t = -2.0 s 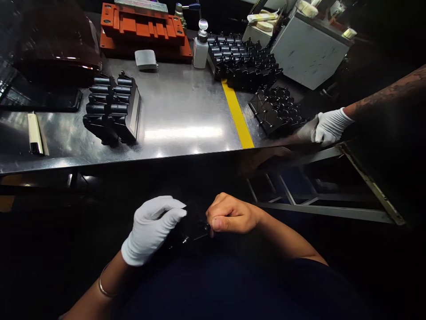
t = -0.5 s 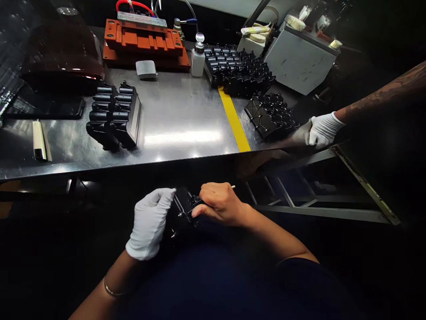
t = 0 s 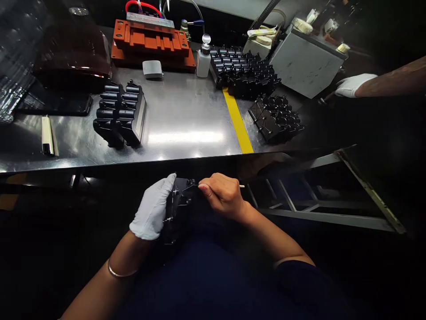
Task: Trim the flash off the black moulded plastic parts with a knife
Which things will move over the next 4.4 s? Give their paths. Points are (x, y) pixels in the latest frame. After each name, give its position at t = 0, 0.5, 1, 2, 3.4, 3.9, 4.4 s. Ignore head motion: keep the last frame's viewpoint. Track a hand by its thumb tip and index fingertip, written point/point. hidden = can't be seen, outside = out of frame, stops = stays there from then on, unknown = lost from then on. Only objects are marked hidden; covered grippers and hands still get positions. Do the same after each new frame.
black moulded plastic part: (178, 210) (179, 212) (180, 209) (187, 207) (103, 106) (107, 111) (107, 111)
black moulded plastic part: (217, 68) (217, 68) (217, 68) (217, 68) (214, 76) (213, 168) hidden
thin trimming knife: (216, 186) (214, 188) (216, 193) (218, 197) (237, 101) (244, 162) (213, 146)
left hand: (178, 172)/(180, 186) (175, 176)/(178, 191) (173, 177)/(178, 185) (176, 182)/(176, 188) (119, 133)/(88, 116) (193, 173)/(195, 158) unknown
right hand: (201, 186)/(200, 190) (197, 189)/(197, 195) (201, 196)/(200, 203) (197, 230)/(221, 213) (213, 89)/(217, 84) (233, 153)/(229, 160) (203, 141)/(201, 145)

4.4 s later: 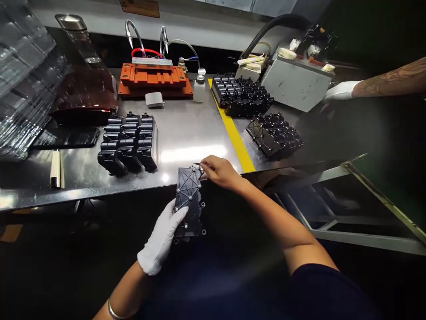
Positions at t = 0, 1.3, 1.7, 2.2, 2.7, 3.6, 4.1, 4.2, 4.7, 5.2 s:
black moulded plastic part: hidden (184, 199) (183, 201) (181, 201) (182, 201) (184, 200) (184, 202) (185, 201) (183, 212) (174, 213)
thin trimming knife: (212, 169) (225, 178) (225, 178) (223, 174) (223, 175) (224, 182) (224, 185) (225, 185) (218, 178) (222, 211)
right hand: (202, 164)/(200, 167) (203, 183)/(207, 186) (202, 184)/(207, 186) (201, 182)/(206, 184) (201, 181)/(208, 184) (203, 180)/(206, 185) (204, 183)/(207, 187) (205, 183)/(208, 188) (207, 178)/(209, 180) (205, 188)/(208, 199)

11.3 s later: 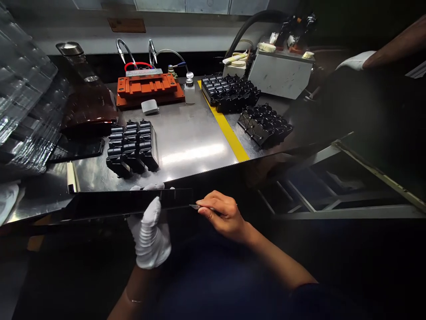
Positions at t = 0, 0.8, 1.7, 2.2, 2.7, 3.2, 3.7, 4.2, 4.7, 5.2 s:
black moulded plastic part: (130, 203) (170, 195) (172, 237) (171, 255) (182, 229) (182, 228) (183, 214) (188, 218) (180, 215) (189, 231)
thin trimming knife: (206, 209) (217, 215) (225, 180) (222, 179) (218, 190) (216, 191) (227, 196) (227, 198) (228, 197) (227, 202)
left hand: (157, 196)/(144, 188) (166, 185)/(172, 184) (175, 218)/(185, 221) (179, 236)/(193, 243) (187, 219)/(193, 206) (188, 218)/(190, 205) (188, 224)/(168, 204) (193, 232)/(182, 205) (186, 223)/(167, 206) (184, 233)/(180, 222)
right hand: (202, 211)/(195, 208) (204, 225)/(199, 224) (210, 189)/(207, 189) (209, 200)/(206, 196) (200, 187)/(199, 194) (204, 190)/(203, 196) (199, 216)/(217, 208) (202, 227)/(221, 211) (208, 211)/(218, 208) (207, 209)/(219, 215)

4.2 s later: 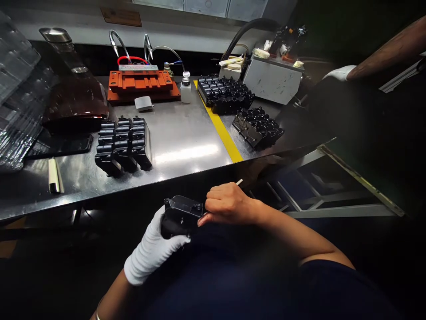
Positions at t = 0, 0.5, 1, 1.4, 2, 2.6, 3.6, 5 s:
black moulded plastic part: (181, 219) (173, 216) (182, 232) (183, 233) (183, 225) (181, 221) (158, 206) (170, 216)
thin trimming knife: (222, 197) (222, 197) (221, 201) (221, 215) (214, 200) (213, 197) (199, 203) (198, 204)
left hand: (187, 233)/(175, 205) (179, 223)/(160, 206) (177, 234)/(173, 222) (172, 233)/(175, 226) (182, 247)/(182, 212) (187, 240)/(183, 212) (164, 209)/(168, 193) (171, 215)/(175, 207)
right hand: (197, 227)/(215, 211) (203, 210)/(212, 208) (202, 208)/(213, 215) (207, 235)/(232, 226) (197, 246)/(210, 214) (191, 236)/(213, 211) (186, 204)/(182, 200) (191, 203)/(191, 204)

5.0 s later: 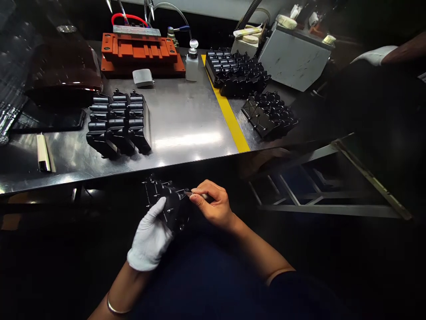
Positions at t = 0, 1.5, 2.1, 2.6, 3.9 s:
black moulded plastic part: (168, 204) (171, 207) (175, 211) (177, 201) (167, 209)
thin trimming knife: (200, 195) (213, 201) (226, 191) (227, 187) (213, 210)
left hand: (170, 203)/(175, 196) (173, 207)/(179, 201) (170, 207)/(184, 201) (167, 218)/(168, 200) (177, 225)/(179, 212)
right hand: (192, 193)/(192, 194) (194, 227)/(209, 211) (210, 199)/(216, 200) (205, 199)/(205, 179) (193, 255)/(212, 224)

